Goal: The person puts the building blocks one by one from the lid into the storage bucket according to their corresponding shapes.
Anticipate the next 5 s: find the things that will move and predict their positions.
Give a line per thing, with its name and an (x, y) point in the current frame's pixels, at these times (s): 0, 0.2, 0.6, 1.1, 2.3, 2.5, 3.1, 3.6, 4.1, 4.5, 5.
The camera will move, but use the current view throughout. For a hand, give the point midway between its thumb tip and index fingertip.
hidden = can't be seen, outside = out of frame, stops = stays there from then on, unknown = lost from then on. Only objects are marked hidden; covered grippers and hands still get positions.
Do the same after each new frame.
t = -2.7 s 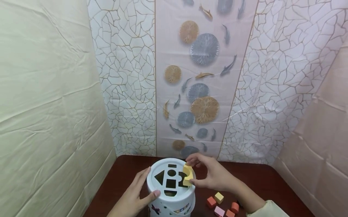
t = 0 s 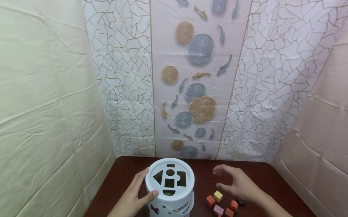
dark purple cube: (241, 202) (241, 202) (241, 202) (241, 202) (240, 201) (240, 202) (236, 194) (221, 182) (207, 174) (197, 172) (184, 173)
right hand: (217, 178) (224, 180) (233, 186) (241, 200) (241, 202) (241, 202) (236, 192) (223, 180) (210, 172) (200, 170) (188, 170)

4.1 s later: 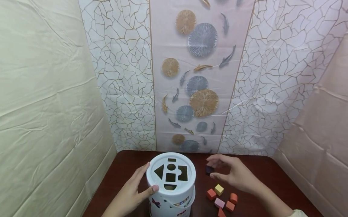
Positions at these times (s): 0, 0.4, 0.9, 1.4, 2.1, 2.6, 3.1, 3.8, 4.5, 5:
dark purple cube: (209, 170) (199, 169) (186, 170) (178, 171) (170, 175) hidden hidden hidden hidden hidden
right hand: (212, 168) (201, 166) (189, 166) (180, 167) (172, 172) (172, 173) (177, 172) (204, 172) (227, 184) (235, 198)

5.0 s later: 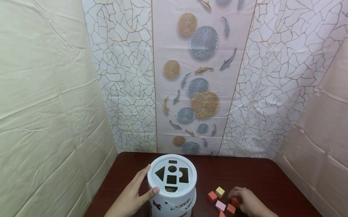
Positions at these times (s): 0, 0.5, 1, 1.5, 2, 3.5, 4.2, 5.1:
orange cylinder block: (235, 201) (236, 202) (236, 199) (231, 190) (220, 180) (177, 167) (172, 167) hidden
right hand: (236, 200) (236, 202) (235, 198) (230, 188) (220, 179) (181, 164) (176, 164) (175, 166)

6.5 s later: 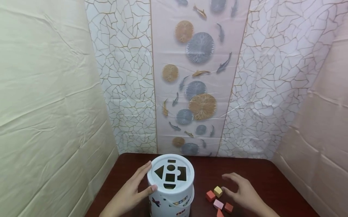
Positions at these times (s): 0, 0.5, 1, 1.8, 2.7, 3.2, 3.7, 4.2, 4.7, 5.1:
orange cube: (228, 208) (228, 208) (229, 207) (224, 190) (203, 168) (191, 167) (179, 170) (171, 174) (169, 185) hidden
right hand: (223, 182) (228, 203) (228, 207) (227, 189) (207, 166) (194, 165) (182, 169) (174, 172) stops

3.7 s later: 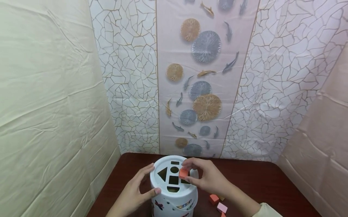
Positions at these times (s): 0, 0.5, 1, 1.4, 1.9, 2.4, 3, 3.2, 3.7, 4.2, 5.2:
orange cube: (184, 174) (176, 177) (173, 188) hidden hidden hidden hidden hidden hidden hidden hidden
right hand: (187, 172) (178, 175) (176, 175) (177, 175) (187, 173) (204, 172) (216, 178) (221, 179) (224, 187) (222, 195) (224, 194)

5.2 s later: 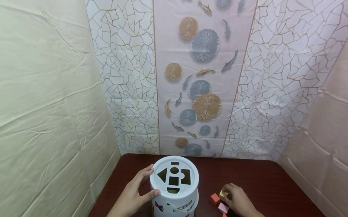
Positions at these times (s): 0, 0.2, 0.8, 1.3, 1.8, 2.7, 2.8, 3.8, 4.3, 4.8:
yellow cube: (223, 195) (225, 195) (228, 191) (224, 184) (218, 182) (203, 174) (202, 173) (181, 175) (174, 178) (172, 179)
right hand: (225, 194) (227, 194) (231, 188) (228, 180) (223, 177) (208, 168) (206, 168) (186, 168) (179, 172) (177, 175)

